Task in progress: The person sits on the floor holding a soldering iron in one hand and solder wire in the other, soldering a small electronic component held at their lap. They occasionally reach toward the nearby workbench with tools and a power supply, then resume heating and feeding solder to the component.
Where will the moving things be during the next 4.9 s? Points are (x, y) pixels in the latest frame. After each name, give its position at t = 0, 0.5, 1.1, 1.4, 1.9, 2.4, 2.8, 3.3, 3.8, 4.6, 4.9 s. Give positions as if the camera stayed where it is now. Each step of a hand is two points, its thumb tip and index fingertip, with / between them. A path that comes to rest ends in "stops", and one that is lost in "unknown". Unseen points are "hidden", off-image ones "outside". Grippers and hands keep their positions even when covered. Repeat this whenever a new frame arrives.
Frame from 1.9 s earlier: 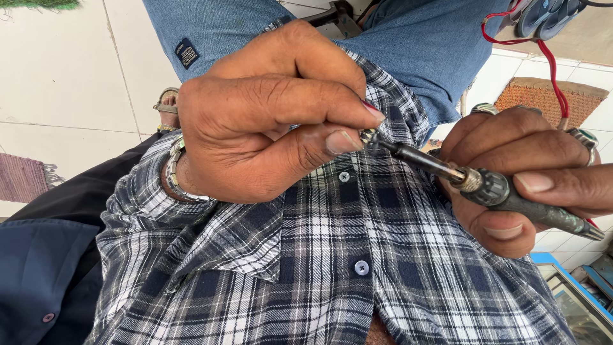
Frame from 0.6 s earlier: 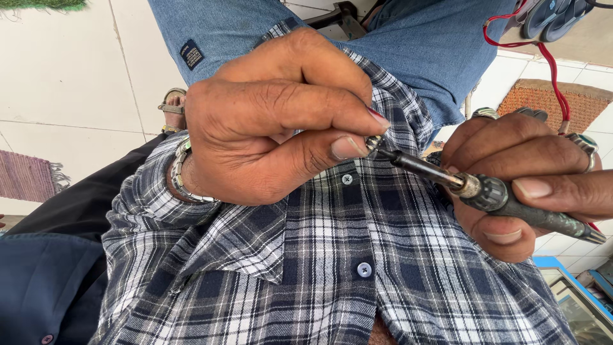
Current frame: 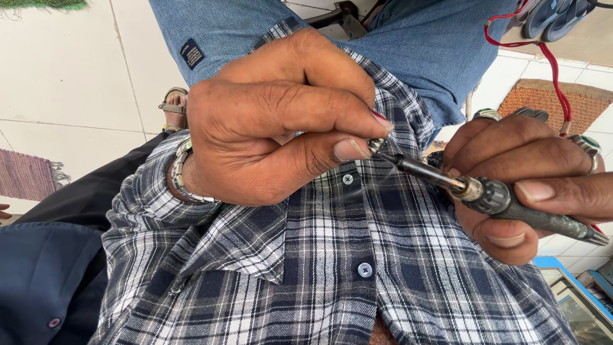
right hand: (515, 244)/(517, 193) (519, 234)/(540, 185) (516, 235)/(518, 181) (523, 230)/(508, 184) (518, 230)/(506, 186) (518, 221)/(492, 179) (522, 231)/(509, 184) (522, 232)/(544, 180) (516, 239)/(538, 186) (518, 241)/(531, 188) (517, 242)/(530, 189)

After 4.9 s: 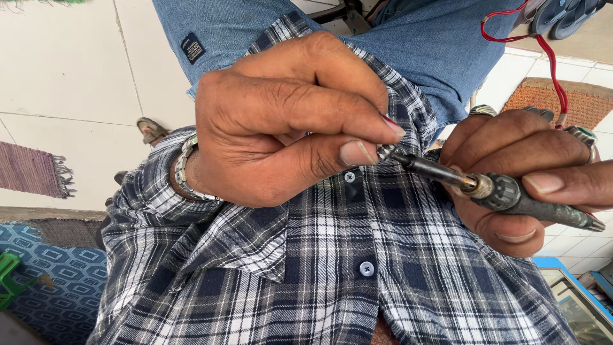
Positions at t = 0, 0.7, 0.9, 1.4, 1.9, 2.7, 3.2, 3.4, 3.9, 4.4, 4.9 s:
soldering iron with red cord: (501, 193) (504, 194) (503, 192) (503, 193) (511, 176) (514, 138) (482, 140) (481, 142) (522, 202) (498, 212) (497, 212)
small electronic component: (386, 152) (386, 151) (386, 151) (384, 146) (381, 140) (374, 134) (376, 145) (379, 147) (374, 148) (377, 159) (382, 163)
left hand: (369, 157)/(380, 131) (362, 158)/(375, 130) (365, 156)/(378, 131) (361, 152)/(374, 127) (360, 148)/(371, 121) (351, 142)/(369, 112) (356, 155)/(368, 125) (361, 157)/(371, 127) (367, 151)/(363, 122) (374, 153)/(373, 127) (378, 163)/(377, 133)
right hand: (525, 241)/(539, 187) (525, 239)/(534, 184) (525, 239)/(542, 182) (519, 238)/(532, 187) (554, 230)/(505, 179) (568, 153)/(527, 118) (529, 157)/(509, 121) (528, 160)/(510, 125) (492, 268)/(538, 216) (487, 251)/(524, 225) (474, 238)/(513, 218)

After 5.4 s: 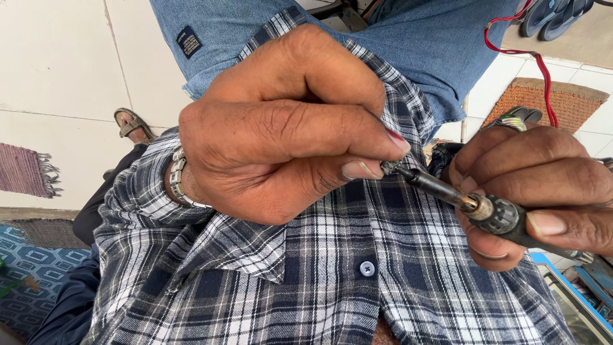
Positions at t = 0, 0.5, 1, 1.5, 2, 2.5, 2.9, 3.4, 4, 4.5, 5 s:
right hand: (479, 251)/(505, 219) (489, 208)/(517, 193) (491, 240)/(513, 211) (484, 223)/(507, 200) (485, 241)/(504, 212) (495, 256)/(499, 214) (491, 254)/(497, 213) (489, 255)/(496, 219) (500, 268)/(498, 226) (504, 202)/(520, 193) (483, 233)/(515, 209)

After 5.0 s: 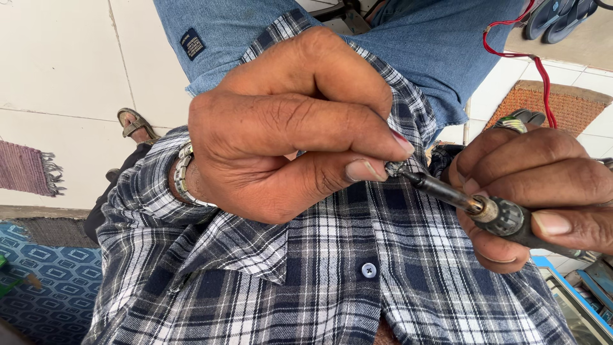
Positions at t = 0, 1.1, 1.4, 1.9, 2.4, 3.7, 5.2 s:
soldering iron with red cord: (501, 217) outside outside (560, 90) (579, 104) (556, 114) (550, 227)
small electronic component: (393, 169) (399, 111) (435, 119) (438, 115) (441, 139) (426, 139) (415, 185)
left hand: (381, 173)/(389, 142) (392, 123)/(396, 91) (433, 118)/(435, 98) (426, 124)/(426, 105) (418, 136)/(438, 128) (411, 142)/(419, 122) (396, 181)/(409, 157)
right hand: (486, 235)/(519, 212) (595, 209)/(599, 162) (607, 171)/(566, 122) (449, 122)/(533, 92) (457, 140)/(538, 111) (557, 171)/(569, 82) (570, 277)/(604, 227)

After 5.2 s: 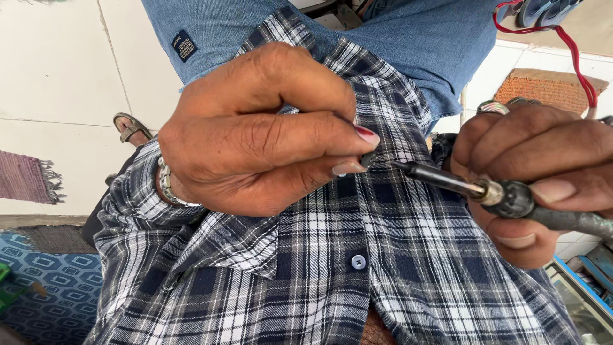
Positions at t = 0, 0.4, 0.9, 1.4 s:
soldering iron with red cord: (510, 198) (491, 199) stops
left hand: (356, 158)/(358, 133) (360, 169)/(357, 141) (365, 171)/(359, 144) (365, 168)/(358, 143)
right hand: (529, 244)/(554, 194) (488, 241)/(539, 194) (486, 246)/(532, 196) (500, 247)/(534, 194)

